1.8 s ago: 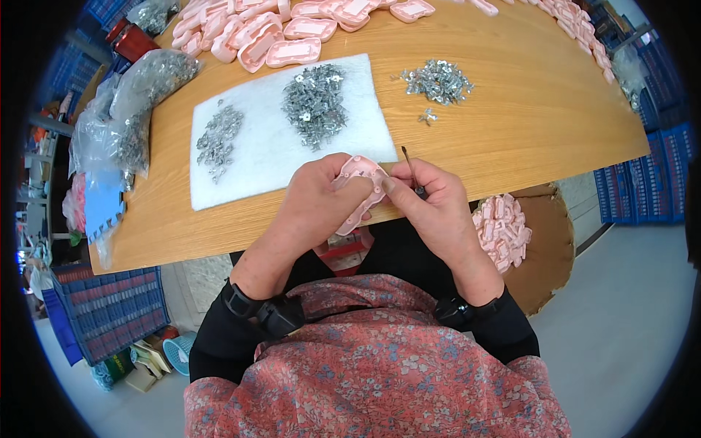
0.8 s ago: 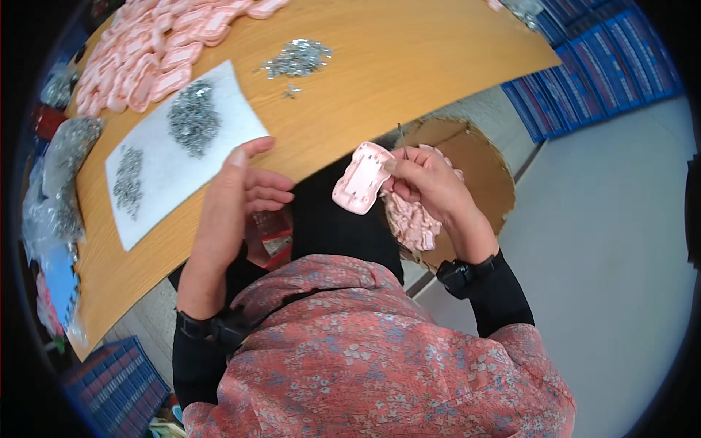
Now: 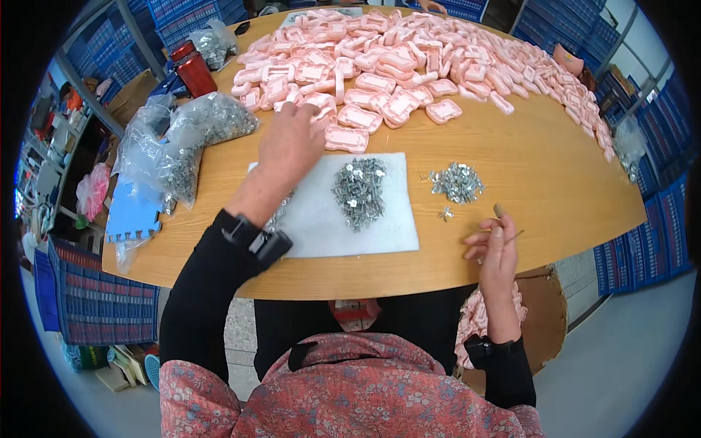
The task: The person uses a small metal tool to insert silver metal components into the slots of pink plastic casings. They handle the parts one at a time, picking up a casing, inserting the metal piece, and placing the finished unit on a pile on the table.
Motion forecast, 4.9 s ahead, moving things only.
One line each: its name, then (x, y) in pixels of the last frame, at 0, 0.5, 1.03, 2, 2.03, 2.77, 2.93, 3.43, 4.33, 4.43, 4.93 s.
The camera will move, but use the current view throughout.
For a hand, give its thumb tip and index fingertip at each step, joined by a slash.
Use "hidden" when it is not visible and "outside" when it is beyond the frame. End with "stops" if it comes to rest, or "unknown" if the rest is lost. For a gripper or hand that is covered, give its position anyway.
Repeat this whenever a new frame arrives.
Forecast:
pink plastic casing: (318, 109) (327, 120) (389, 265) (356, 251) (356, 251) (361, 254) (361, 258) (370, 264) (373, 271) (373, 270) (382, 277)
small screwdriver: (506, 241) (495, 234) (442, 248) (476, 232) (475, 231) (442, 227) (416, 243) (384, 251) (412, 242) (413, 241) (422, 237)
small silver metal contact: hidden hidden hidden (446, 213) (446, 213) (411, 230) (383, 242) (374, 246) (380, 254) (380, 253) hidden
left hand: (317, 130)/(317, 116) (312, 129)/(312, 119) (359, 263)/(369, 226) (340, 223)/(379, 219) (339, 223)/(378, 220) (348, 222)/(389, 230) (349, 227)/(389, 233) (362, 231)/(393, 252) (365, 235)/(388, 235) (365, 236)/(389, 235) (371, 260)/(388, 244)
right hand: (501, 228)/(496, 213) (480, 225)/(470, 215) (409, 259)/(399, 252) (464, 227)/(469, 220) (463, 226)/(468, 219) (417, 236)/(418, 239) (394, 248)/(395, 241) (390, 254)/(392, 248) (387, 254)/(389, 249) (387, 252)/(389, 248) (392, 257)/(399, 256)

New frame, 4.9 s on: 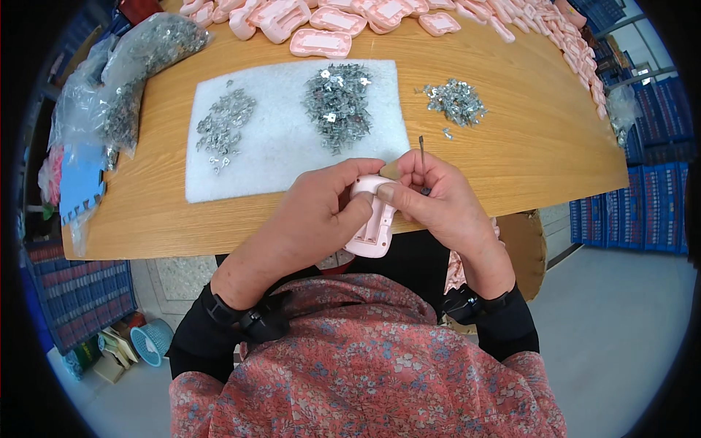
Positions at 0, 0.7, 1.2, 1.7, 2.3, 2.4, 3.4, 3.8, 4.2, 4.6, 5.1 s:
pink plastic casing: (372, 216) (328, 183) (335, 179) (358, 235) (313, 215) (316, 214) (326, 161) (332, 154) (336, 165) (336, 176) (348, 188)
small screwdriver: (423, 164) (408, 196) (384, 234) (414, 237) (390, 130) (402, 138) (399, 130) (403, 143) (396, 150) (399, 147) (367, 157)
small silver metal contact: hidden hidden hidden hidden hidden hidden hidden (384, 161) (368, 171) (376, 157) (354, 162)
left hand: (357, 194)/(377, 172) (332, 146)/(361, 144) (340, 144)/(362, 142) (375, 200)/(389, 193) (325, 200)/(353, 189) (329, 203)/(351, 191) (346, 163)/(348, 132) (358, 154)/(354, 121) (360, 159)/(359, 131) (308, 128)/(369, 135) (323, 141)/(377, 164)
right hand: (384, 190)/(391, 187) (383, 190)/(375, 171) (355, 232)/(361, 199) (387, 252)/(381, 224) (387, 141)/(394, 135) (393, 147)/(398, 140) (391, 142)/(394, 139) (392, 159)/(399, 158) (378, 166)/(378, 171) (387, 158)/(388, 156) (367, 163)/(378, 157)

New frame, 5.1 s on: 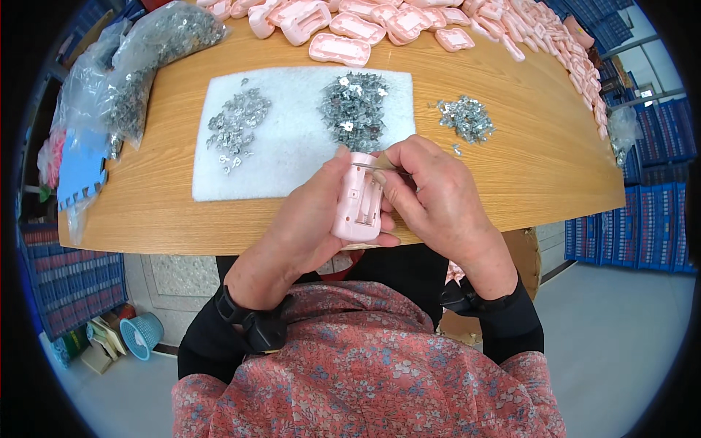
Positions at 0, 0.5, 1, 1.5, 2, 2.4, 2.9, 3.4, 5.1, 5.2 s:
pink plastic casing: (360, 197) (370, 207) (378, 212) (340, 197) (337, 208) (340, 226) (230, 229) (222, 189) (298, 192) (298, 192)
small screwdriver: (383, 169) (410, 165) (414, 171) (431, 174) (420, 163) (414, 176) (264, 146) (284, 130) (306, 165) (307, 167)
small silver metal contact: (370, 173) (381, 184) hidden hidden hidden hidden hidden hidden hidden hidden
small silver metal contact: hidden hidden hidden hidden hidden hidden hidden (263, 162) (296, 167) (296, 167)
left hand: (338, 149)/(390, 175) (355, 158)/(399, 189) (369, 194)/(382, 163) (350, 167)/(382, 170) (345, 180)/(373, 190) (346, 202)/(379, 209) (220, 215)/(241, 197) (227, 179)/(239, 157) (273, 161)/(311, 147) (275, 161)/(312, 148)
right hand: (383, 175)/(393, 169) (387, 170)/(393, 166) (391, 178)/(391, 181) (393, 175)/(389, 160) (375, 186)/(383, 184) (374, 198)/(374, 185) (264, 158)/(271, 149) (268, 162)/(279, 159) (318, 168)/(326, 160) (318, 168)/(325, 159)

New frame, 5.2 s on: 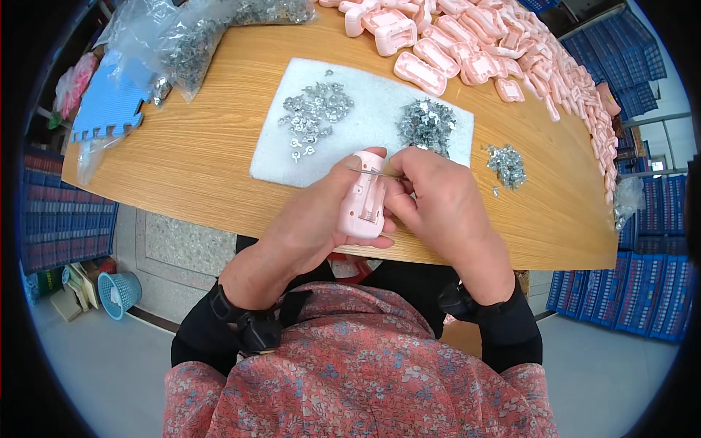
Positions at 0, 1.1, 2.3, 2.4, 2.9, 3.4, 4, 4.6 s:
pink plastic casing: (364, 196) (383, 218) (374, 216) (383, 223) (457, 241) hidden hidden hidden
small screwdriver: (383, 175) (432, 176) (444, 189) (444, 195) (515, 232) (522, 241) (527, 248) (522, 256)
left hand: (353, 161)/(382, 158) (381, 202)/(391, 174) (380, 184)/(419, 197) (390, 184)/(430, 199) (432, 200)/(443, 220) (440, 231)/(438, 242) (407, 57)/(395, 35) (404, 24)/(395, 6)
right hand: (394, 179)/(403, 174) (401, 193)/(401, 190) (417, 208)/(412, 193) (421, 213)/(414, 196) (487, 238)/(484, 233) (531, 304)/(535, 295) (519, 246)/(501, 262) (517, 256)/(508, 270)

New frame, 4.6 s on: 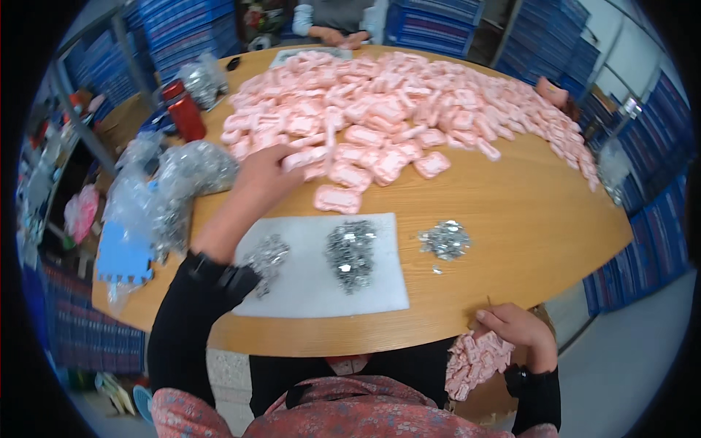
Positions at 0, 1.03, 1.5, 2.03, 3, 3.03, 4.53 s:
pink plastic casing: (305, 159) (299, 315) (318, 311) (348, 305) (349, 316) (350, 316) (375, 329)
small screwdriver: (491, 308) (448, 257) (449, 264) (406, 306) (377, 309) (377, 309) (410, 292)
small silver metal contact: (437, 269) (424, 271) (418, 272) (375, 303) (350, 302) (350, 302) hidden
left hand: (297, 172)/(290, 156) (311, 306)/(330, 287) (341, 304)/(353, 289) (372, 311)/(375, 287) (324, 270)/(373, 284) (326, 270)/(373, 284) (360, 321)/(373, 299)
right hand: (482, 311)/(484, 325) (436, 263)/(437, 253) (423, 273)/(431, 271) (385, 305)/(389, 297) (366, 304)/(369, 301) (366, 303)/(369, 300) (381, 310)/(381, 305)

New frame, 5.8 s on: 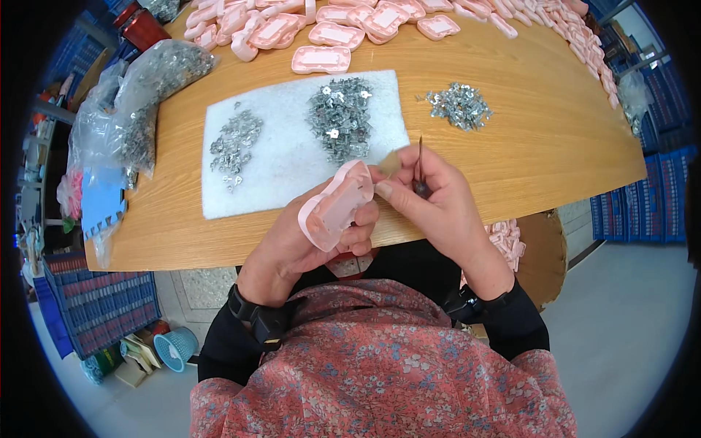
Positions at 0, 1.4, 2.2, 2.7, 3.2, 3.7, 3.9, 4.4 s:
pink plastic casing: (336, 205) (327, 250) (222, 222) (270, 216) (291, 222) (291, 221) (296, 220) (298, 221)
small screwdriver: (419, 169) (393, 211) (263, 182) (295, 180) (312, 181) (316, 189) (313, 195) (340, 184)
small silver metal contact: hidden hidden (249, 205) (271, 195) (287, 199) (292, 198) (300, 199) hidden
left hand: (345, 175)/(381, 174) (327, 218)/(370, 216) (222, 216)/(234, 179) (236, 187)/(287, 170) (262, 190)/(310, 192) (268, 191)/(307, 176) (266, 186)/(312, 173) (270, 188)/(312, 172)
right hand: (382, 187)/(379, 176) (355, 223)/(353, 207) (251, 205)/(261, 192) (284, 197)/(290, 184) (296, 196)/(307, 190) (311, 193)/(314, 185) (314, 197)/(312, 184) (308, 194)/(312, 186)

